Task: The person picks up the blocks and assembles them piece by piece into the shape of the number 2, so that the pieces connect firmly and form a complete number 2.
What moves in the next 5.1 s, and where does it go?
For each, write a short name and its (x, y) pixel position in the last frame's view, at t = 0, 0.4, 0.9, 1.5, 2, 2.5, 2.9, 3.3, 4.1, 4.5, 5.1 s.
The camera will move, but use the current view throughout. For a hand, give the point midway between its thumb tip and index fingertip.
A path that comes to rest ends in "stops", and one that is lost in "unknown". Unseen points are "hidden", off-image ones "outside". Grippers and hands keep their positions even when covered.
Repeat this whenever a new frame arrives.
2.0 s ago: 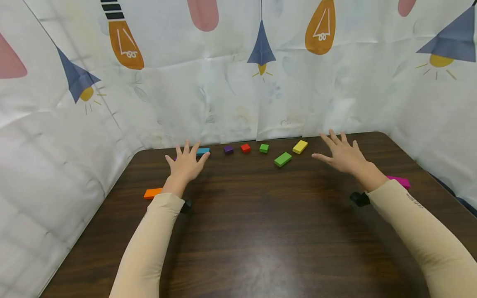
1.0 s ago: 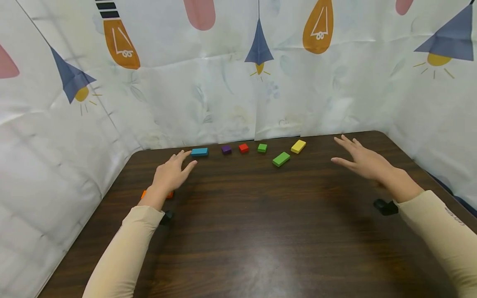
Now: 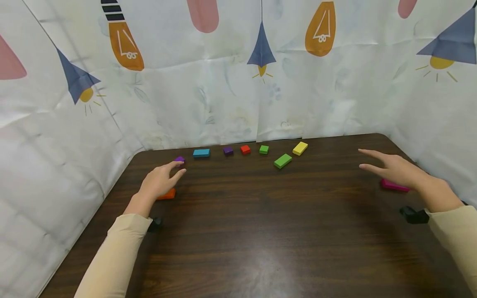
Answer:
magenta rectangular block: (395, 185) (395, 185) (395, 185) (395, 185) (395, 185) (393, 182) (393, 182) (392, 182) (388, 179) (381, 179) (370, 178)
left hand: (175, 166) (172, 172) (169, 181) (165, 192) (159, 196) (159, 195) (159, 196) (158, 196) (162, 195) (162, 194) (168, 192)
right hand: (357, 157) (366, 163) (376, 171) (382, 178) (382, 179) (382, 183) (383, 184) (386, 184) (380, 181) (373, 181) (359, 181)

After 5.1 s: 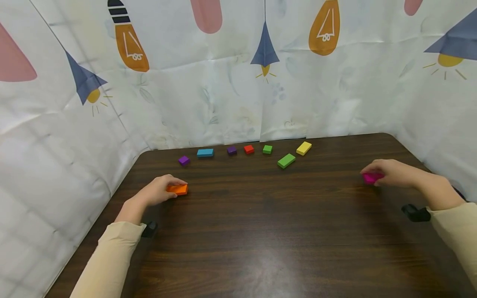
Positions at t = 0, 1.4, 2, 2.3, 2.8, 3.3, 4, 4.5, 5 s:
long orange block: (177, 190) (191, 193) (196, 195) (199, 196) (202, 197) (205, 200) (212, 204) (217, 206) (223, 209)
magenta rectangular block: (374, 178) (355, 184) (346, 187) (342, 187) (336, 191) (331, 194) (321, 198) (313, 199) (309, 203)
left hand: (172, 191) (187, 195) (192, 197) (195, 199) (198, 200) (202, 203) (209, 208) (214, 211) (220, 213)
right hand: (364, 181) (343, 188) (333, 192) (329, 193) (325, 196) (320, 200) (311, 202) (301, 204) (297, 208)

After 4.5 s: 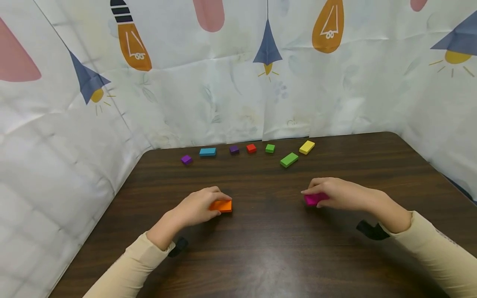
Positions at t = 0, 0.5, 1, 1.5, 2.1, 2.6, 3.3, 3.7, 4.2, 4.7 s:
long orange block: (219, 205) (225, 208) (233, 211) (241, 214) (249, 218) (255, 218) (259, 218) (260, 219) (258, 218) (255, 219)
magenta rectangular block: (316, 199) (312, 202) (308, 205) (303, 210) (296, 212) (291, 214) (287, 216) stops
left hand: (216, 210) (222, 213) (230, 215) (239, 218) (246, 222) (253, 222) (258, 222) (259, 223) (255, 224) (237, 223)
right hand: (304, 203) (299, 207) (295, 211) (290, 215) (284, 218) (280, 220) (276, 222) (274, 222) (283, 222) (288, 223)

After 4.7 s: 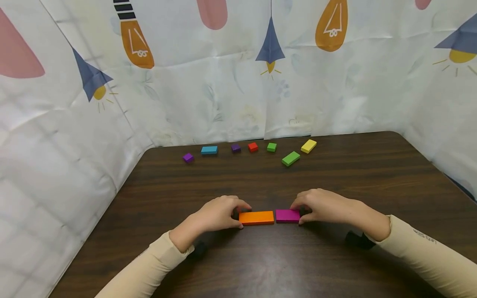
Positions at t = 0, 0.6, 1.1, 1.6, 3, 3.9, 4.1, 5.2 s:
left hand: (239, 222) (240, 221) (240, 221) (241, 221) (251, 177) (264, 153) (269, 154) (285, 156)

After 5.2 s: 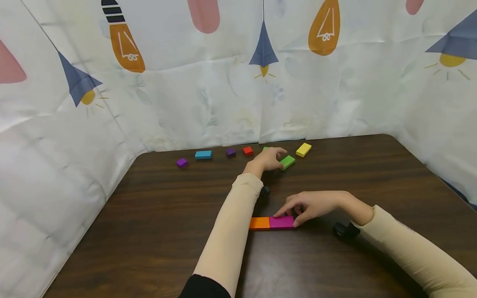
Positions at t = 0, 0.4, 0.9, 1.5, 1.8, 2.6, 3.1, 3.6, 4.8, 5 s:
green rectangular block: (287, 162) (288, 163) (287, 162) (285, 165) (282, 166) (274, 166) (265, 168) (257, 172) (245, 187) (245, 191)
left hand: (280, 160) (280, 162) (278, 160) (277, 165) (275, 166) (266, 166) (257, 168) (249, 172) (235, 189) (236, 191)

